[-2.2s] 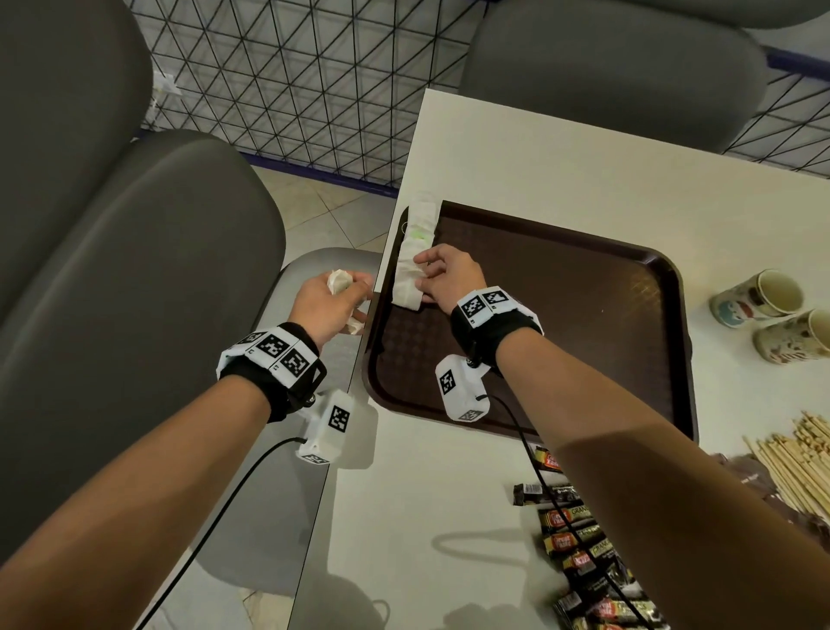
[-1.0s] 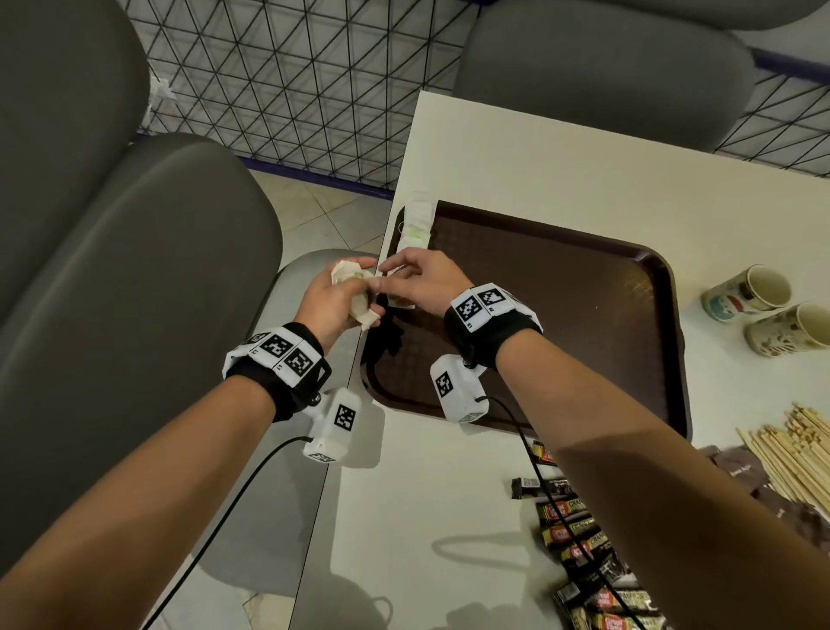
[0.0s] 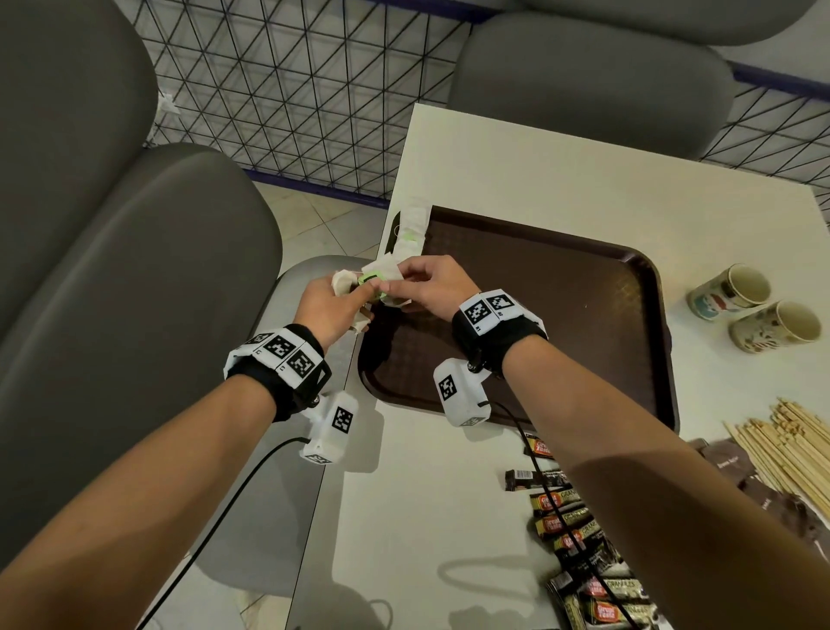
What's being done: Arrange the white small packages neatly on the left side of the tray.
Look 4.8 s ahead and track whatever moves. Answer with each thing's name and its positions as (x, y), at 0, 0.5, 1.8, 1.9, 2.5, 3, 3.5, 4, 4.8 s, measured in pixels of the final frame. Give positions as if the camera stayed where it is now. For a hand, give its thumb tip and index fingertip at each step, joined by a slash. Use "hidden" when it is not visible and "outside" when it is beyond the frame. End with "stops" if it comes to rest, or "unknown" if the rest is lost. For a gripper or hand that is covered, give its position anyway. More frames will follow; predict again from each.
bunch of white tea bags: (345, 284) (346, 286) (350, 284) (350, 285) (342, 285) (336, 291) (329, 294) (331, 294) (352, 295)
white tea bag: (383, 273) (392, 274) (386, 299) (386, 300) (391, 305) (399, 302) (393, 302) (393, 304) (396, 308)
left hand: (374, 280)/(371, 283) (380, 283)/(371, 284) (382, 283)/(375, 279) (385, 289)/(378, 282) (365, 270)/(364, 284) (361, 278)/(357, 295) (354, 283)/(349, 296) (355, 280)/(353, 297) (372, 290)/(373, 283)
right hand: (381, 285)/(384, 283) (392, 290)/(394, 279) (384, 292)/(390, 282) (387, 291)/(390, 274) (393, 294)/(395, 297) (410, 293)/(406, 288) (409, 297)/(401, 287) (404, 291)/(408, 286) (384, 262)/(388, 265)

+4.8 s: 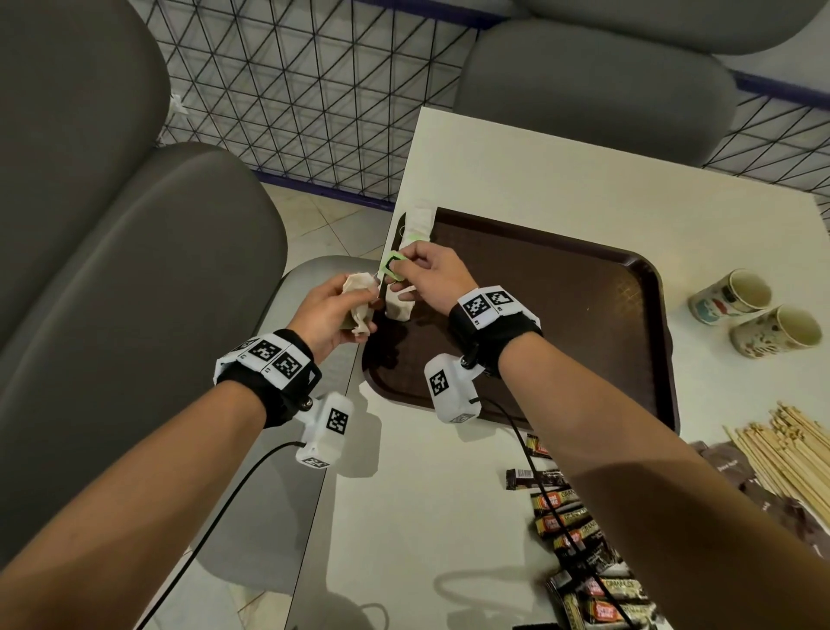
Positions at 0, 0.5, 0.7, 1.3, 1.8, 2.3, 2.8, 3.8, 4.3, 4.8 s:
bunch of white tea bags: (358, 294) (356, 305) (356, 300) (355, 301) (349, 302) (330, 302) stops
white tea bag with green tag: hidden (384, 277) (386, 276) (382, 271) (396, 283) (393, 318) stops
left hand: (377, 289)/(379, 282) (382, 279)/(382, 277) (376, 276)/(377, 278) (371, 276)/(374, 278) (371, 283)/(376, 286) (356, 290)/(357, 292) stops
right hand: (390, 262)/(393, 264) (415, 236)/(409, 236) (411, 248)/(415, 247) (395, 259)/(405, 268) (404, 275)/(417, 253) (400, 311)/(407, 288) (400, 312)/(415, 284) (415, 311)/(428, 289) (405, 314)/(410, 317) (406, 305)/(414, 309)

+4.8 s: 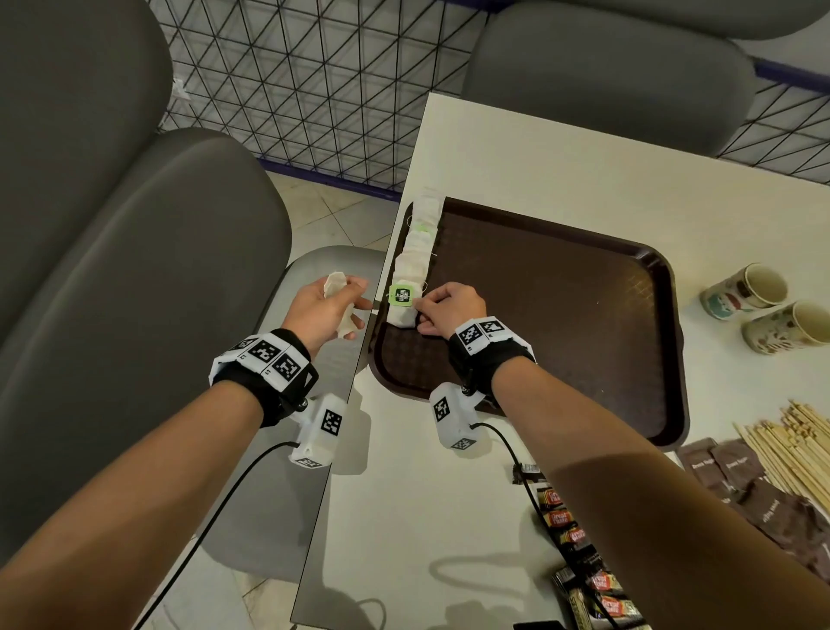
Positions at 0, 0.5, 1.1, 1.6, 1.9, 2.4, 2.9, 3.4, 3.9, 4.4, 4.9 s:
bunch of white tea bags: (337, 290) (366, 298) (364, 296) (367, 311) (359, 307) (366, 294) (349, 295) (344, 295) hidden hidden hidden
white tea bag: hidden hidden (398, 299) (394, 304) (405, 299) (396, 309) (402, 322) (399, 320) (402, 334) hidden hidden
white tea bag: hidden hidden hidden hidden hidden hidden hidden hidden (373, 315) (391, 329) (397, 332)
left hand: (365, 280)/(367, 283) (372, 277)/(394, 275) (381, 284)/(388, 305) (401, 310)/(392, 325) (395, 303)/(390, 307) (388, 289)/(387, 308) (377, 286)/(381, 297) (370, 286)/(376, 295) (369, 261)/(402, 287) (385, 317)/(384, 313) (385, 311)/(382, 311)
right hand: (413, 297)/(421, 301) (369, 324)/(380, 307) (412, 296)/(405, 290) (401, 284)/(402, 282) (407, 285)/(412, 286) (406, 270)/(404, 286) (409, 307)/(413, 302) (404, 309)/(418, 294) (375, 300)/(380, 304) (391, 320)/(396, 303) (403, 328)/(410, 321)

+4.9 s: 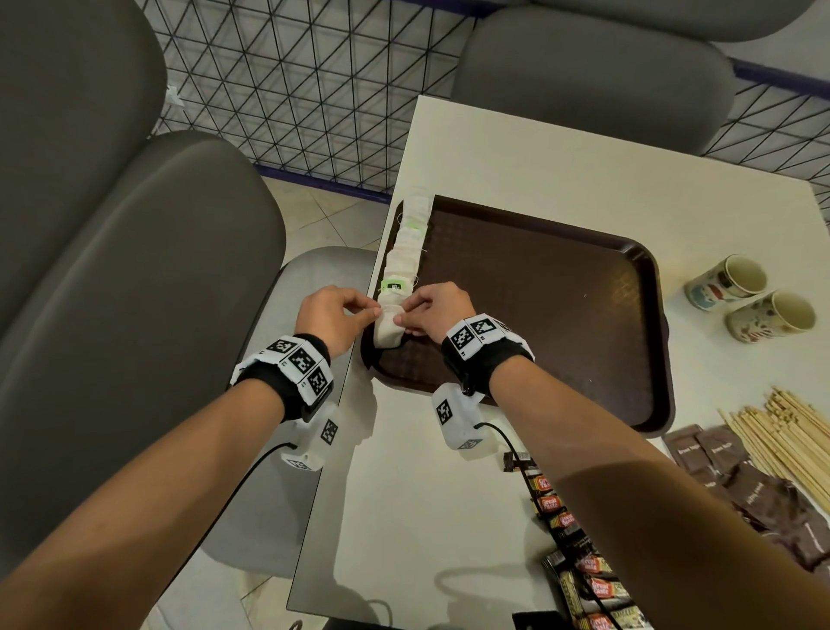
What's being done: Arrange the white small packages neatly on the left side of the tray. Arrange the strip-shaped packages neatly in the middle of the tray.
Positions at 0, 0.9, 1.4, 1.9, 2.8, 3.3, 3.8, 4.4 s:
bunch of dark stick sachets: (549, 496) (549, 496) (549, 496) (601, 528) (623, 484) (601, 489) (618, 510) (602, 533)
three gold and black stick sachets: hidden hidden (606, 588) (606, 588) (606, 588) (606, 588) (606, 588) (582, 535)
left hand: (376, 305)/(374, 305) (387, 304)/(380, 293) (480, 427)/(479, 397) (553, 483)/(533, 428) (562, 503)/(558, 448) (546, 472)/(540, 442) (588, 457)/(566, 425) (567, 481)/(552, 454)
right hand: (394, 321)/(401, 314) (411, 315)/(420, 306) (472, 411)/(477, 393) (592, 507)/(588, 459) (595, 477)/(583, 435) (597, 453)/(591, 442) (583, 485)/(576, 467) (595, 550)/(574, 512)

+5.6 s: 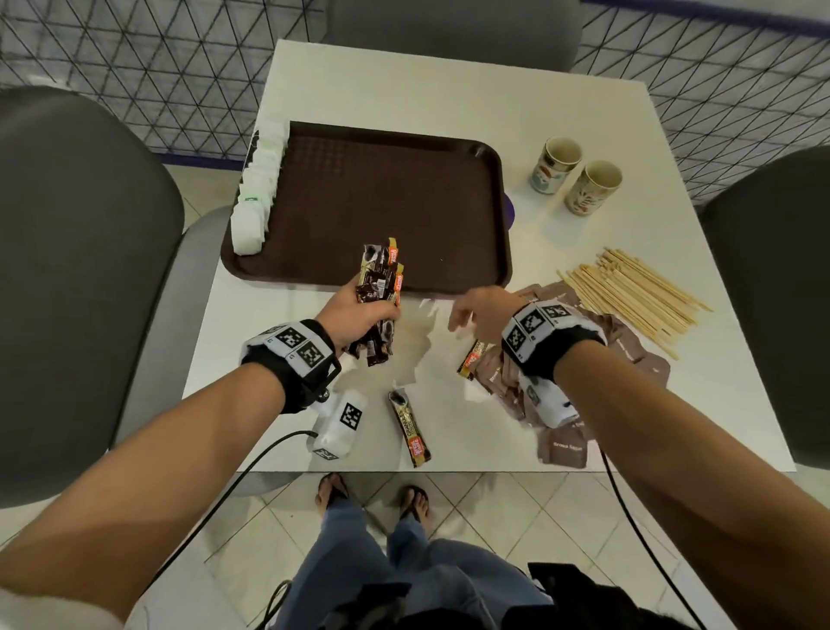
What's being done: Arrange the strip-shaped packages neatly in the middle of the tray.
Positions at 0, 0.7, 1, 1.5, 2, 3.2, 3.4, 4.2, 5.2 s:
bunch of dark stick sachets: (377, 296) (349, 306) (340, 314) (309, 285) (285, 217) (261, 147) (263, 146) (264, 142) (272, 137)
gold and black stick sachet: (410, 426) (410, 426) (414, 428) (347, 293) (328, 217) (319, 137) (316, 140) (318, 139) (303, 114)
gold and black stick sachet: (472, 359) (393, 364) (392, 378) (373, 248) (357, 182) (345, 114) (346, 112) hidden (298, 109)
left hand: (399, 312)/(394, 294) (376, 319)/(361, 296) (367, 326)/(353, 303) (334, 300)/(321, 270) (307, 235)/(295, 203) (284, 155)/(266, 134) (285, 153)/(265, 130) (287, 149)/(268, 127) (298, 145)/(286, 126)
right hand: (478, 320)/(451, 322) (405, 362)/(394, 351) (395, 399)/(388, 368) (382, 263)/(367, 256) (371, 210)/(355, 205) (344, 138)/(349, 149) (339, 137)/(356, 141) (329, 149)/(335, 140) (319, 81)/(305, 91)

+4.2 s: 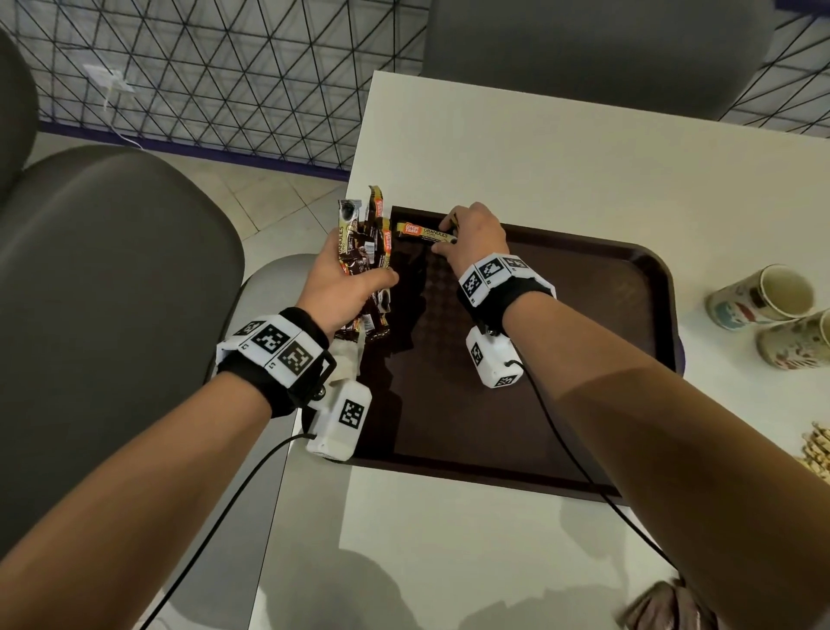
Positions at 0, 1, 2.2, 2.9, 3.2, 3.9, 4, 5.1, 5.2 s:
bunch of dark stick sachets: (364, 257) (380, 263) (356, 261) (360, 253) (361, 251) (362, 254) (366, 255) (355, 248) (365, 248)
gold and black stick sachet: hidden (439, 268) (417, 244) (422, 253) (418, 249) (422, 248) (409, 248) hidden hidden
left hand: (395, 273)/(370, 231) (417, 282)/(397, 242) (394, 268)/(365, 232) (396, 265)/(367, 227) (397, 263)/(367, 226) (396, 266)/(369, 228) (401, 269)/(376, 231) (403, 249)/(373, 216) (409, 251)/(380, 216)
right hand: (437, 243)/(446, 230) (457, 195)/(430, 198) (425, 271)/(429, 258) (439, 262)/(443, 245) (434, 255)/(439, 240) (430, 252)/(437, 234) (414, 227)/(423, 219) (409, 226)/(405, 211) (400, 236)/(402, 211)

